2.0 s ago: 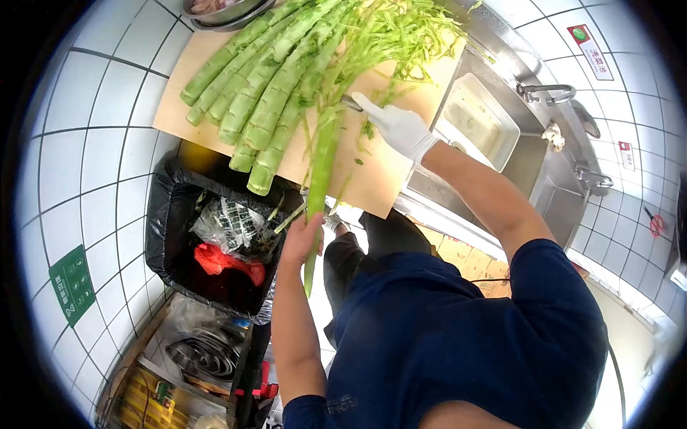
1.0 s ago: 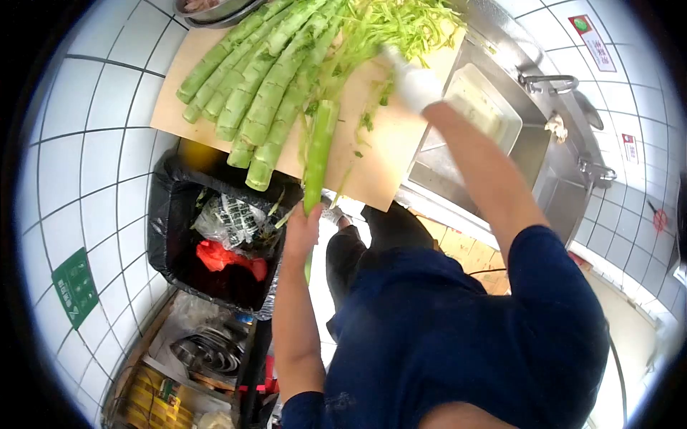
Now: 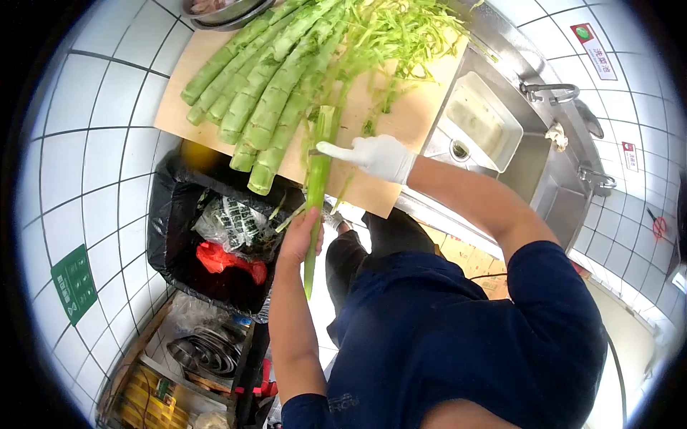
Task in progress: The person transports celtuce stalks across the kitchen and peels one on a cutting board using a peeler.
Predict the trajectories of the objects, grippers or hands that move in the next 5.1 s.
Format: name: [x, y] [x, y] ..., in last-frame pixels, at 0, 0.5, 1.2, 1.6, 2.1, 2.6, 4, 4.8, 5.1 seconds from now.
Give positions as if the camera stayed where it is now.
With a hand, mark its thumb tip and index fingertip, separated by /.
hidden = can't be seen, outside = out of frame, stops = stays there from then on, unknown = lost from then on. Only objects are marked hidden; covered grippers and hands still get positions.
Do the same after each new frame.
peeled green celtuce stalk: [315, 199] [317, 198] [318, 201] [321, 200] [328, 190] [330, 196] [331, 208] [331, 218] [326, 223]
metal vegetable peeler: [321, 152] [323, 154] [335, 141] [346, 109] [322, 202] [336, 188] [355, 159] [334, 192] [360, 108]
left hand: [314, 207]/[321, 221] [318, 207]/[321, 220] [328, 222]/[327, 216] [334, 220]/[330, 216] [335, 216]/[319, 205] [337, 225]/[319, 210] [333, 232]/[339, 220] [343, 268]/[334, 237] [334, 270]/[331, 248]
right hand: [361, 155]/[323, 150] [366, 155]/[330, 143] [361, 158]/[337, 142] [378, 126]/[349, 106] [356, 184]/[328, 176] [373, 179]/[339, 174] [386, 178]/[361, 158] [369, 190]/[336, 191] [390, 126]/[367, 105]

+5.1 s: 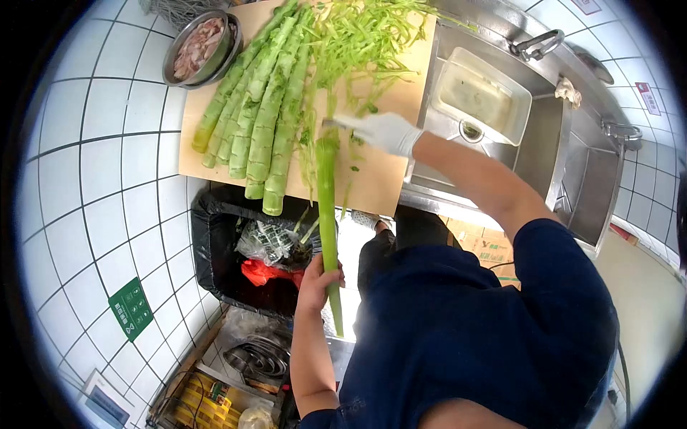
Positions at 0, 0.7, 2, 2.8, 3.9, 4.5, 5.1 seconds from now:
peeled green celtuce stalk: [327, 232] [326, 218] [329, 217] [333, 214] [337, 221] stops
metal vegetable peeler: [334, 123] [348, 119] [339, 120] [334, 142] [338, 151] [354, 117] [338, 144]
left hand: [338, 272]/[337, 253] [332, 218]/[320, 208] [336, 218]/[317, 197] [340, 218]/[317, 192] [344, 226]/[321, 199] [344, 226]/[323, 202] [344, 224]/[327, 202]
right hand: [366, 132]/[340, 118] [367, 134]/[352, 113] [369, 132]/[342, 117] [363, 147]/[336, 132] [370, 158]/[340, 144] [377, 129]/[351, 113] [370, 153]/[338, 138]

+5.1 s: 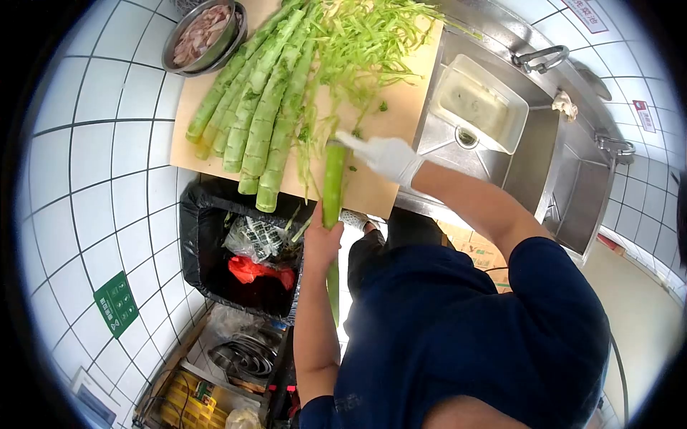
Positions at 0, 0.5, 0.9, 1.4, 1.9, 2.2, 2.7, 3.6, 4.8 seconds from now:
peeled green celtuce stalk: [331, 222] [331, 227] [331, 228] [332, 229] [334, 228] [335, 226] [332, 224] [329, 223] [322, 233]
metal vegetable peeler: [339, 143] [331, 164] [333, 145] [338, 133] [362, 97] [338, 141] [346, 114] [327, 172] [322, 175]
left hand: [341, 224]/[323, 201] [340, 223]/[335, 205] [333, 217]/[337, 206] [337, 212]/[336, 204] [343, 216]/[342, 210] [347, 217]/[343, 206] [338, 214]/[339, 204] [336, 219]/[340, 205] [329, 231]/[326, 218]
right hand: [371, 154]/[340, 136] [368, 161]/[337, 147] [363, 155]/[334, 138] [372, 142]/[342, 126] [381, 121]/[355, 103] [367, 153]/[340, 136] [376, 128]/[347, 112] [361, 174]/[329, 168] [350, 184]/[322, 172]

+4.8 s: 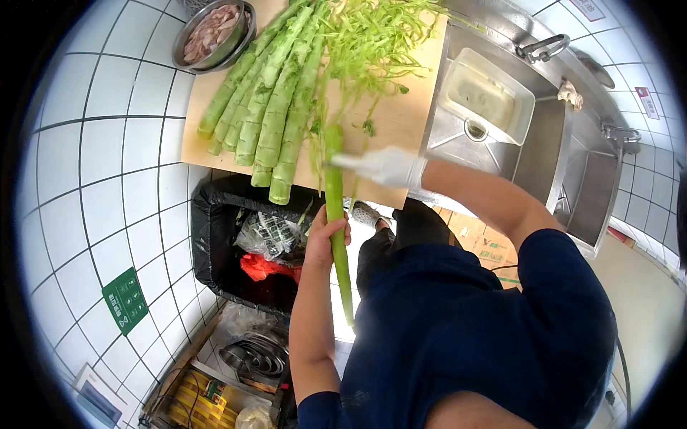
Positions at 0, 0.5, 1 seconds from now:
peeled green celtuce stalk: [336, 222] [329, 231] [315, 245]
metal vegetable peeler: [336, 164] [328, 192] [329, 118]
left hand: [343, 220]/[340, 208] [328, 228]/[340, 210] [324, 274]/[326, 239]
right hand: [364, 173]/[336, 161] [357, 189]/[334, 177] [329, 159]/[344, 108]

